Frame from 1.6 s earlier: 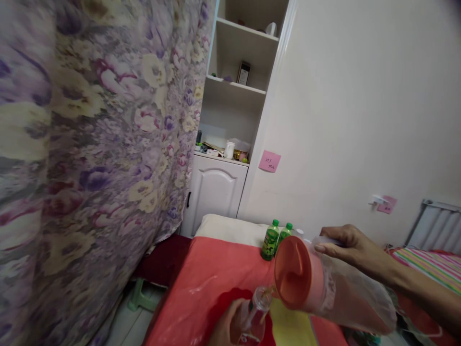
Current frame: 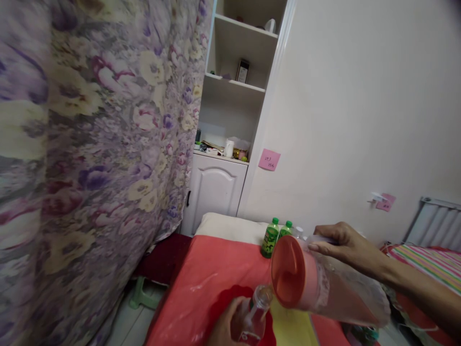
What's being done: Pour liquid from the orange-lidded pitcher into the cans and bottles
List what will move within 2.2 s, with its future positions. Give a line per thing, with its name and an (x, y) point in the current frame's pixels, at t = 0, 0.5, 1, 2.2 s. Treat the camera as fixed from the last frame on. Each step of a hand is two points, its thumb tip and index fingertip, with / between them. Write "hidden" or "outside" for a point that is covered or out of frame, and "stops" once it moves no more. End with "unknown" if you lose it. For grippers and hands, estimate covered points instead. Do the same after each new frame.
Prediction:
orange-lidded plastic pitcher: (326, 284) (324, 285) (310, 293) hidden
clear bottle with red and white label: (254, 318) (254, 318) (249, 317) (244, 304)
left hand: outside/(246, 302) outside/(248, 301) outside/(244, 299) (249, 325)/(239, 289)
right hand: (308, 244)/(325, 255) (304, 244)/(322, 255) (306, 249)/(317, 263) unknown

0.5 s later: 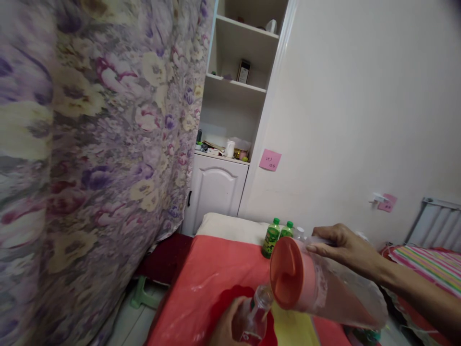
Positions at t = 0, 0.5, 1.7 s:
orange-lidded plastic pitcher: (326, 285) (312, 293) hidden
clear bottle with red and white label: (255, 318) (250, 317) (245, 303)
left hand: outside/(249, 301) outside/(246, 299) (250, 325)/(240, 289)

